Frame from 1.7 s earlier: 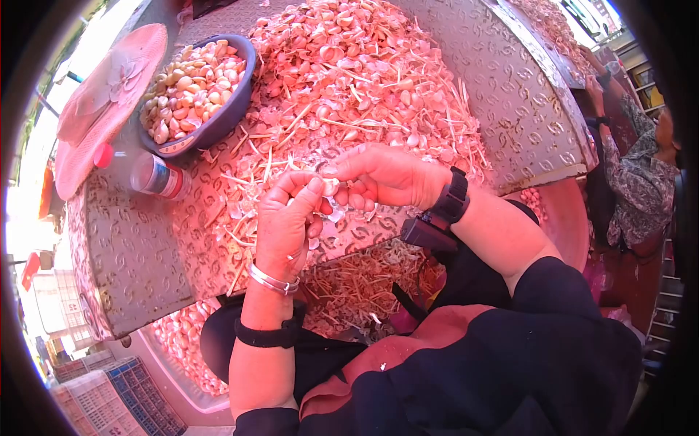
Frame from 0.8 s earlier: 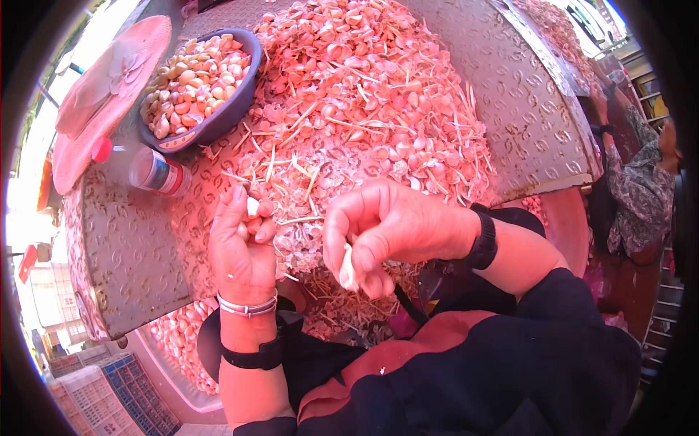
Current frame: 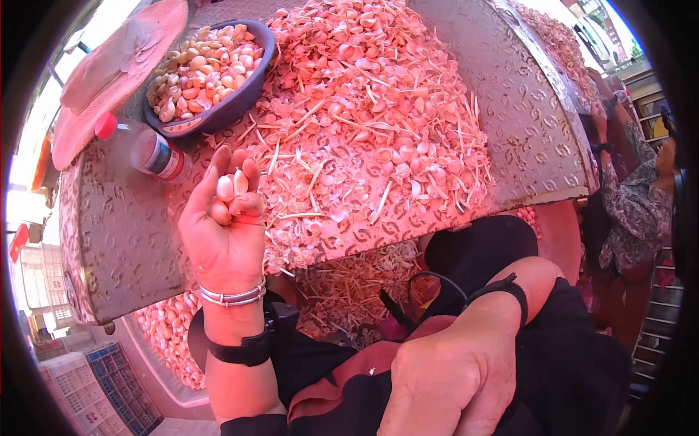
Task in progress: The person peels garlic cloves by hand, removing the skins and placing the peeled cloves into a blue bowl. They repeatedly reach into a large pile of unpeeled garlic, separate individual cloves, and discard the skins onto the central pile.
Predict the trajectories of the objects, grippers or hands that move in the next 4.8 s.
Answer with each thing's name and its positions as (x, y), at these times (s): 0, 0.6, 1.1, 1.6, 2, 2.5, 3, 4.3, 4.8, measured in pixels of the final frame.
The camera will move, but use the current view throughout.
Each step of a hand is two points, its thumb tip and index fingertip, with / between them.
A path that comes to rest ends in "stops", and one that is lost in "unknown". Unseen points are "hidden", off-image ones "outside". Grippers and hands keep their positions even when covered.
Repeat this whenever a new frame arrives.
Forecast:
large pale garlic clove: (327, 240) (307, 227) hidden hidden hidden hidden hidden hidden hidden
handful of garlic cloves: (228, 194) (227, 211) (195, 215) (212, 212) (215, 213) (221, 211) (201, 217) (289, 209) (328, 219)
small white garlic clove: hidden hidden hidden hidden (327, 174) (322, 155) (211, 63) hidden hidden
pinkish garlic clove: hidden hidden hidden hidden hidden hidden hidden (315, 157) (326, 187)
left hand: (205, 171)/(223, 148) (206, 183)/(224, 167) (170, 188)/(185, 174) (187, 185)/(206, 170) (195, 183)/(211, 169) (199, 183)/(217, 170) (180, 190)/(193, 176) (278, 178)/(289, 174) (324, 191)/(324, 183)
right hand: outside (324, 224)/(302, 216) (252, 76)/(248, 80) (319, 176)/(311, 167) (356, 150)/(349, 144) (330, 152)/(317, 149) (230, 56)/(229, 59) (318, 151)/(314, 152) (325, 175)/(323, 179)

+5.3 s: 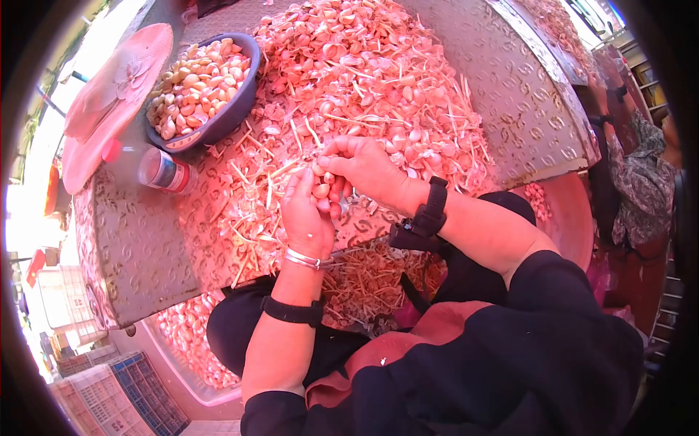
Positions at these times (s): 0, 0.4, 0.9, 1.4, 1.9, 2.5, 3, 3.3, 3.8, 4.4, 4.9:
handful of garlic cloves: (322, 196) (326, 195) (325, 195) (224, 295) hidden hidden hidden hidden hidden hidden hidden
plump garlic clove: hidden hidden hidden hidden hidden (311, 139) (321, 170) (310, 169) (294, 167) (324, 174) hidden
left hand: (309, 166)/(318, 171) (311, 166)/(316, 165) (312, 172)/(322, 169) (205, 279)/(217, 268) (187, 347)/(190, 341) (253, 232)/(259, 218) (316, 164)/(323, 173) (312, 170)/(319, 179) (283, 158)/(296, 155) (322, 171)/(321, 170) (308, 166)/(322, 169)
right hand: (322, 162)/(323, 170) (325, 158)/(325, 162) (326, 152)/(326, 160) (377, 178)/(373, 171) (338, 178)/(326, 161) (318, 152)/(313, 145) (332, 179)/(335, 173) (332, 189)/(330, 181) (352, 227)/(343, 218) (330, 185)/(328, 179) (365, 147)/(360, 123)

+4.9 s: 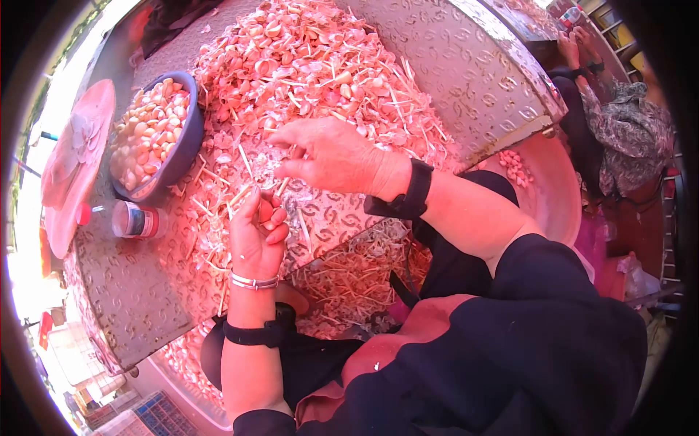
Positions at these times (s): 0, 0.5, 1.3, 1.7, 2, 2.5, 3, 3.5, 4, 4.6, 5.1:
left hand: (253, 191)/(266, 191) (310, 209)/(313, 205) (274, 207)/(280, 198) (251, 198)/(273, 197) (265, 203)/(269, 198) (266, 203)/(271, 197) (270, 203)/(273, 196) (266, 202)/(271, 198) (269, 207)/(273, 199) (276, 195)/(268, 188) (264, 191)/(270, 192)
right hand: (298, 160)/(290, 138) (328, 126)/(315, 94) (298, 181)/(295, 176) (282, 169)/(275, 159) (295, 176)/(289, 170) (296, 133)/(294, 129) (299, 169)/(292, 162) (196, 124)/(194, 122) (297, 158)/(287, 152) (271, 183)/(267, 179) (265, 183)/(265, 183)

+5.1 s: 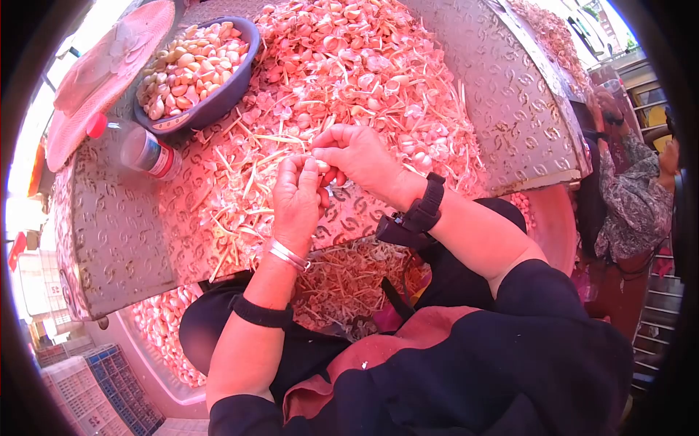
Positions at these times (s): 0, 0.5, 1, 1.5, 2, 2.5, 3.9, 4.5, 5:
handful of garlic cloves: hidden hidden (287, 190) (304, 192) (301, 196) (302, 205) (312, 203) (301, 201) (269, 187)
cream garlic clove: (321, 165) (307, 165) (293, 165) (309, 169) hidden hidden hidden hidden hidden
left hand: (316, 160)/(319, 163) (299, 166)/(301, 168) (282, 159)/(293, 150) (300, 165)/(307, 164) (298, 162)/(308, 152) (303, 167)/(313, 169) (302, 171)/(324, 179) (302, 172)/(306, 176) (261, 154)/(274, 156)
right hand: (316, 153)/(314, 153) (306, 165)/(310, 165) (328, 178)/(321, 175) (319, 172)/(325, 164) (376, 171)/(370, 161) (351, 160)/(341, 151) (342, 166)/(338, 157) (350, 150)/(343, 142) (323, 215)/(320, 210)

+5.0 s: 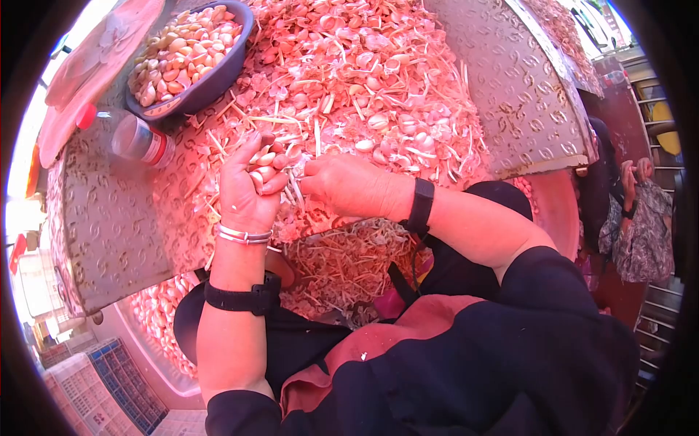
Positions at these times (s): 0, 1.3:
left hand: (254, 135)/(268, 137) (313, 157)/(317, 153)
right hand: (320, 197)/(318, 192) (336, 120)/(331, 131)

